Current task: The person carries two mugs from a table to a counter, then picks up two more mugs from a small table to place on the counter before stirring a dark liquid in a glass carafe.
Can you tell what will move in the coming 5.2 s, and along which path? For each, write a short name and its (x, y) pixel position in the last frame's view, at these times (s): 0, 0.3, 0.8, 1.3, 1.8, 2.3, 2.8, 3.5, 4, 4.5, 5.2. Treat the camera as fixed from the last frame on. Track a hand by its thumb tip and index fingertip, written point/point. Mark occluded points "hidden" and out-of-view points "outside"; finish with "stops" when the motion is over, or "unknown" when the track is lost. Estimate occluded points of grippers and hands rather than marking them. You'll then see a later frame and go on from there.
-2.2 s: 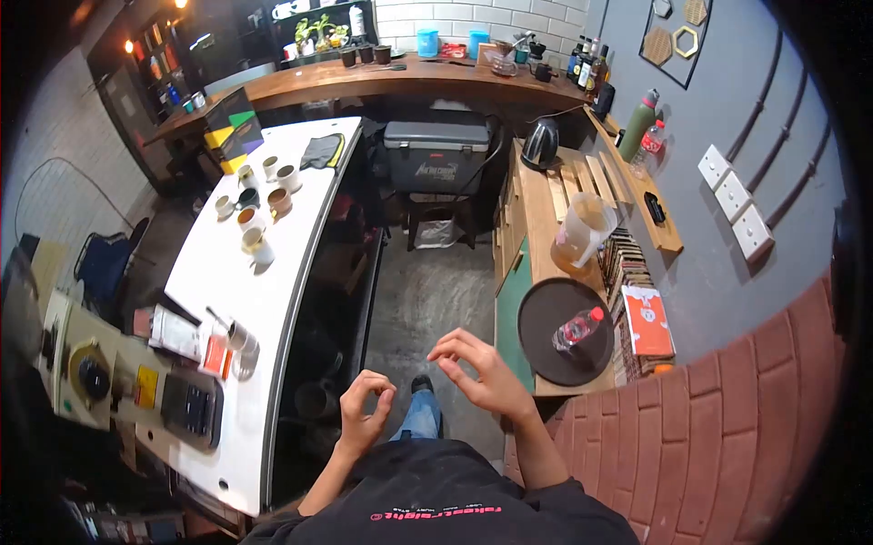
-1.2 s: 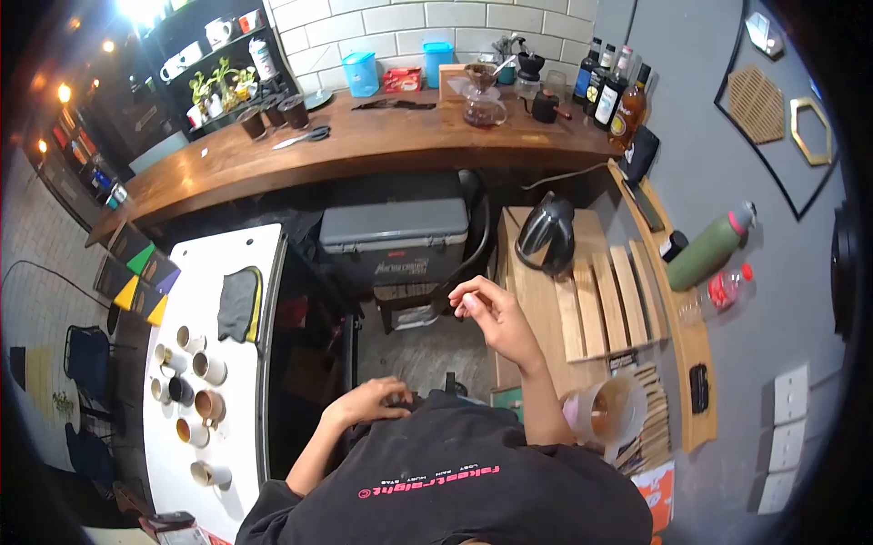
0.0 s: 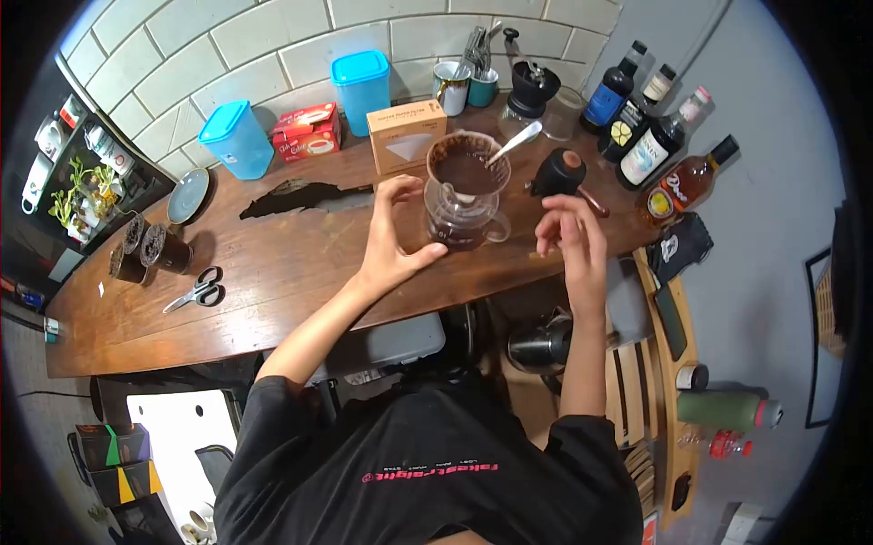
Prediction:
metal spoon: (510, 144) (510, 144) (489, 144) (478, 138) (476, 112) (461, 129) (461, 132) (469, 145) (480, 150) (487, 142) (466, 137)
left hand: (447, 248)/(414, 181) (463, 235)/(425, 163) (449, 225)/(436, 165) (442, 215)/(436, 178) (446, 219)/(443, 178) (443, 229)/(438, 187) (445, 226)/(440, 188) (446, 223)/(440, 182) (445, 224)/(439, 187) (446, 222)/(439, 185) (443, 228)/(435, 202)
right hand: (566, 216)/(545, 207) (537, 142)/(523, 135) (496, 133)/(497, 131) (489, 124)/(485, 119) (494, 104)/(489, 97) (476, 128)/(471, 119) (479, 130)/(472, 123) (488, 149)/(485, 138) (499, 149)/(494, 140) (502, 136)/(500, 128) (487, 134)/(484, 127)

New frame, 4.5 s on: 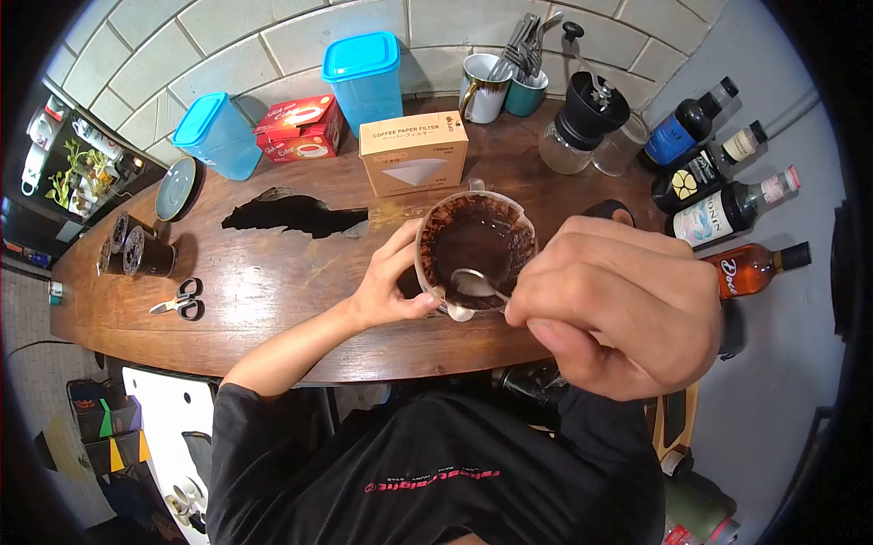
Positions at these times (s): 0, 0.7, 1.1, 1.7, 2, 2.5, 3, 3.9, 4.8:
metal spoon: (498, 294) (465, 265) (455, 269) (455, 268) (461, 269) (471, 271) (479, 240) (499, 247) (561, 246)
left hand: (442, 298)/(443, 241) (441, 292)/(439, 248) (442, 300)/(443, 242) (443, 301)/(444, 240) (444, 298)/(445, 245) (440, 303)/(447, 243) (443, 301)/(449, 241) (452, 298)/(451, 237) (331, 302)/(358, 205)
right hand: (528, 299)/(526, 291) (502, 278)/(499, 270) (494, 284)/(490, 276) (502, 269)/(504, 269) (489, 267)/(484, 261) (461, 292)/(473, 258) (470, 272)/(490, 215) (508, 254)/(517, 232) (666, 414)/(685, 397)

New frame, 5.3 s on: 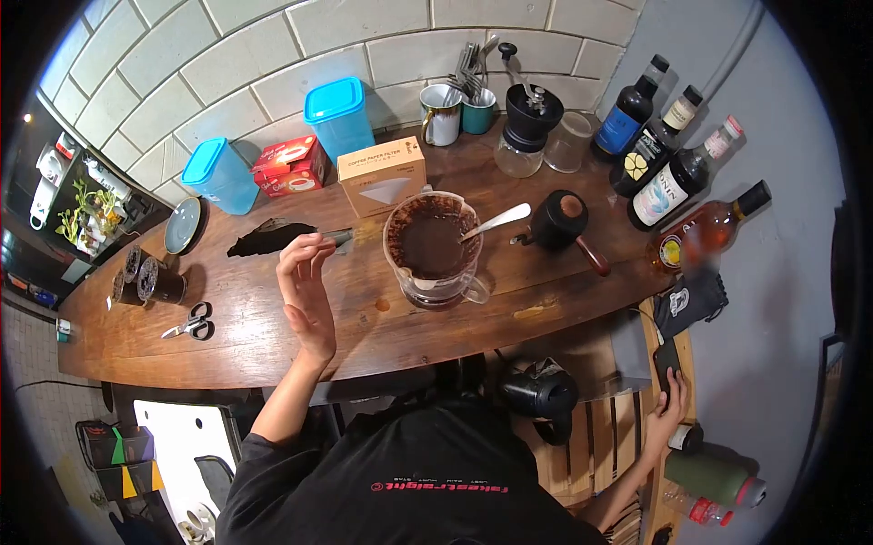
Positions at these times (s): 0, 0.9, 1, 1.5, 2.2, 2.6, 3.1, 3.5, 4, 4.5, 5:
metal spoon: (494, 222) (494, 222) (494, 222) (499, 225) (485, 230) (456, 227) (465, 248) (492, 245) (485, 234) (440, 236) (423, 216)
left hand: (285, 311)/(314, 247) (322, 289)/(304, 208) (353, 272)/(338, 197) (412, 296)/(398, 213) (414, 281)/(408, 229) (412, 291)/(414, 222) (420, 293)/(422, 233) stops
right hand: (669, 391)/(673, 369) (571, 296)/(575, 264) (575, 262)/(568, 227) (520, 236)/(510, 199) (486, 229)/(486, 225) (467, 226)/(469, 224) (467, 241)/(470, 246) (512, 232)/(497, 239) (526, 220)/(508, 224) (456, 235)/(462, 230) (419, 219)/(407, 207)

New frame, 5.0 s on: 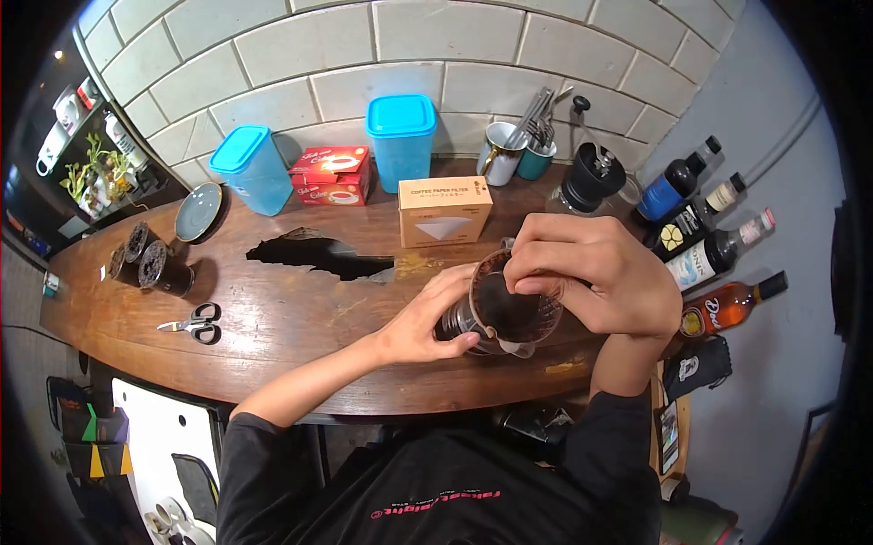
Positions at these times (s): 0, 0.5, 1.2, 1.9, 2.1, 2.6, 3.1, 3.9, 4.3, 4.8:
metal spoon: (524, 283) (549, 274) (562, 266) (557, 272) (547, 286) (538, 268) (536, 274) (545, 271) (538, 283) (530, 297)
left hand: (478, 342)/(487, 282) (473, 336)/(488, 285) (484, 363)/(480, 290) (487, 362)/(477, 287) stops
right hand: (530, 291)/(524, 277) (566, 278)/(563, 266) (567, 301)/(580, 272) (564, 293)/(575, 276) (552, 290)/(562, 273) (552, 289)/(552, 274) (557, 291)/(550, 283) (554, 292)/(556, 283) (552, 316)/(544, 300) (540, 300)/(542, 286)

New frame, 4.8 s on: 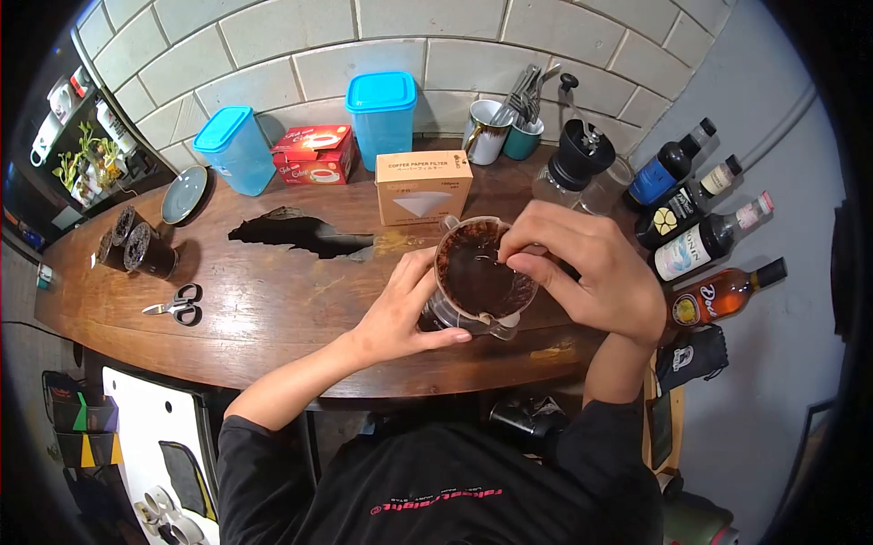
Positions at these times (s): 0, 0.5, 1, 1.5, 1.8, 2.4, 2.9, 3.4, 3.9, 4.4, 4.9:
metal spoon: (499, 260) (530, 316) stops
black gooseneck kettle with wooden handle: hidden (589, 266) (589, 266) (592, 268) (591, 273) (624, 233) (612, 202) (620, 201) (609, 193) (599, 190) (600, 209)
right hand: (514, 268)/(516, 253) (573, 366)/(589, 310) (627, 295)/(615, 306) (615, 292)/(602, 308) (609, 294)/(600, 316) (649, 267)/(633, 294) (634, 238)/(620, 266) (640, 241)/(627, 267) (631, 235)/(617, 264) (622, 236)/(611, 268) (630, 244)/(619, 275)

